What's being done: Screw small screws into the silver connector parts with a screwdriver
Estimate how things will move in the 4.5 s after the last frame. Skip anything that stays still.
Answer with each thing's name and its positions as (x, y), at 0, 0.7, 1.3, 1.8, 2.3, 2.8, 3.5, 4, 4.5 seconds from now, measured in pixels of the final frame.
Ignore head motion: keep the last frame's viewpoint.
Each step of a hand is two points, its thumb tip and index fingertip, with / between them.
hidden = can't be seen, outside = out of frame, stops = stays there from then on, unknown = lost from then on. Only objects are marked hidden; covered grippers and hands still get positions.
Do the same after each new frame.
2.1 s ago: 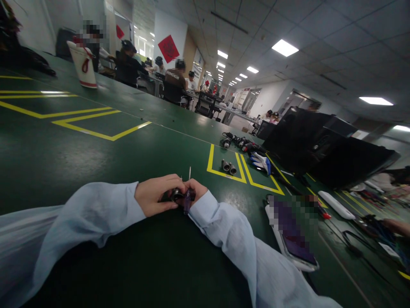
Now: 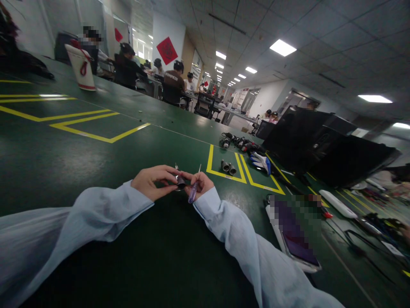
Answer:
silver cylindrical connector: (180, 181) (179, 188) (173, 175) (168, 167) (168, 164) (169, 165) (168, 166) (167, 165) (165, 168)
left hand: (176, 187)/(177, 185) (176, 192)/(185, 183) (175, 188)/(179, 194) (171, 173)/(174, 164) (173, 173)/(172, 160) (172, 174)/(172, 162) (171, 175)/(172, 164) (171, 174)/(170, 163) (171, 178)/(170, 166)

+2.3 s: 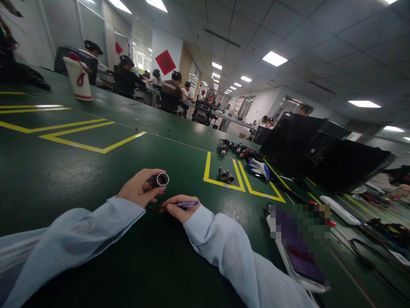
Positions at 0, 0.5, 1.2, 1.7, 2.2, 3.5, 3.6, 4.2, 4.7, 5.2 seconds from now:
purple-handled screwdriver: (183, 204) (181, 206) (182, 204) (182, 203) (185, 202) (188, 204) (188, 204) (194, 201) (193, 199) (197, 196)
silver cylindrical connector: (159, 180) (160, 181) (159, 182) (157, 182) (157, 184) (161, 195) (161, 195) (161, 194) (164, 198) (166, 203)
left hand: (166, 188)/(165, 173) (164, 189)/(165, 175) (163, 190)/(165, 178) (163, 189)/(163, 176) (164, 193)/(163, 179) (167, 206)/(166, 191) (167, 206)/(166, 191) (167, 206)/(165, 190) (169, 210)/(170, 195) (171, 215)/(174, 200)
right hand: (166, 206)/(161, 206) (165, 209)/(159, 210) (167, 205)/(161, 206) (167, 203)/(162, 204) (170, 202)/(165, 204) (171, 202)/(172, 207) (172, 202)/(172, 207) (177, 197)/(179, 205) (180, 196)/(180, 209) (187, 192)/(185, 206)

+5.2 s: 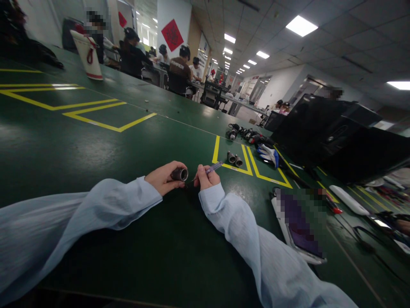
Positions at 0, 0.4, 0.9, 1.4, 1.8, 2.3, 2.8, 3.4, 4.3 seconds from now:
purple-handled screwdriver: (208, 169) (209, 169) (210, 169) (207, 170) (212, 173) (198, 189) stops
left hand: (185, 184)/(186, 172) (183, 182)/(185, 170) (186, 188)/(189, 176) (184, 183)/(185, 168) (175, 181)/(183, 165) (178, 178)/(186, 165) stops
right hand: (199, 165)/(197, 177) (199, 165)/(199, 179) (201, 164)/(199, 177) (194, 170)/(197, 179) (208, 164)/(203, 176) (185, 182)/(181, 186) (182, 183)/(178, 187) stops

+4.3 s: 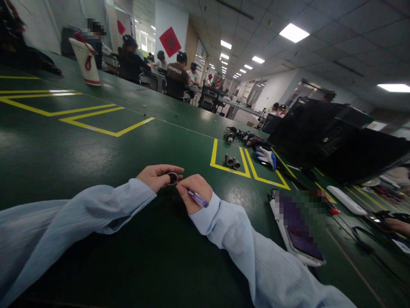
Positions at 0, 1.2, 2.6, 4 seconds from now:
purple-handled screwdriver: (193, 195) (204, 186) (203, 181) (191, 201)
right hand: (179, 189)/(177, 192) (191, 179)/(186, 188) (192, 176)/(191, 190) (178, 189)/(174, 188)

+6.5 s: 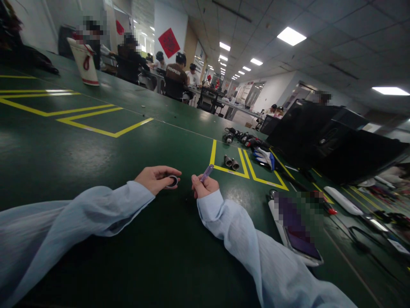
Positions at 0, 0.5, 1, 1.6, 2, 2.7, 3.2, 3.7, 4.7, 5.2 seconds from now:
purple-handled screwdriver: (204, 177) (206, 178) (203, 187) (199, 190) (198, 189) (198, 189) (196, 195) (197, 194) (207, 180) (225, 163)
silver cylindrical connector: (172, 181) (172, 178) (174, 178) (173, 177) (174, 179) (175, 177) (173, 178) (173, 179) (167, 162) (194, 149)
left hand: (178, 181)/(181, 175) (177, 182)/(177, 171) (178, 181)/(177, 172) (177, 180)/(176, 170) (177, 183)/(177, 171) (177, 180)/(175, 171) (174, 178)/(173, 175) (175, 177)/(174, 174) (169, 162)/(167, 159) (194, 150)/(196, 143)
right hand: (192, 175)/(192, 189) (197, 172)/(195, 186) (190, 181)/(184, 184) (187, 185)/(182, 189) (185, 184)/(180, 189) (185, 182)/(179, 184) (181, 186)/(176, 189) (183, 185)/(178, 188) (198, 170)/(192, 167) (223, 160)/(228, 158)

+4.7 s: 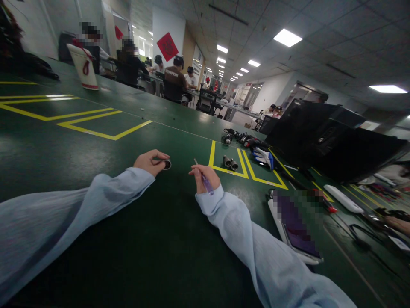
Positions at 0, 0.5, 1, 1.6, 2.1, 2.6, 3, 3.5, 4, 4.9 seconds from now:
purple-handled screwdriver: (205, 180) (224, 163) (224, 163) (214, 164) (181, 197) (195, 181) (209, 171) (219, 167) (220, 182) (212, 191)
silver cylindrical connector: (165, 163) (192, 150) (146, 135) stops
silver cylindrical connector: (227, 163) (225, 158) (228, 159) hidden hidden hidden hidden (156, 155) (187, 185) hidden
left hand: (167, 163)/(165, 160) (192, 151)/(194, 144) (153, 135)/(152, 131) (169, 149)/(168, 136) (176, 202)/(193, 186) (172, 176)/(170, 179) (128, 133)/(119, 139) (166, 160)/(159, 157) (200, 194)/(192, 188) (189, 211)/(189, 202)
right hand: (195, 170)/(190, 168) (221, 161)/(227, 158) (222, 163)/(230, 160) (207, 163)/(215, 161) (169, 197)/(179, 187) (179, 179)/(189, 178) (197, 166)/(201, 171) (210, 157)/(207, 165) (212, 167)/(206, 188) (196, 182)/(199, 202)

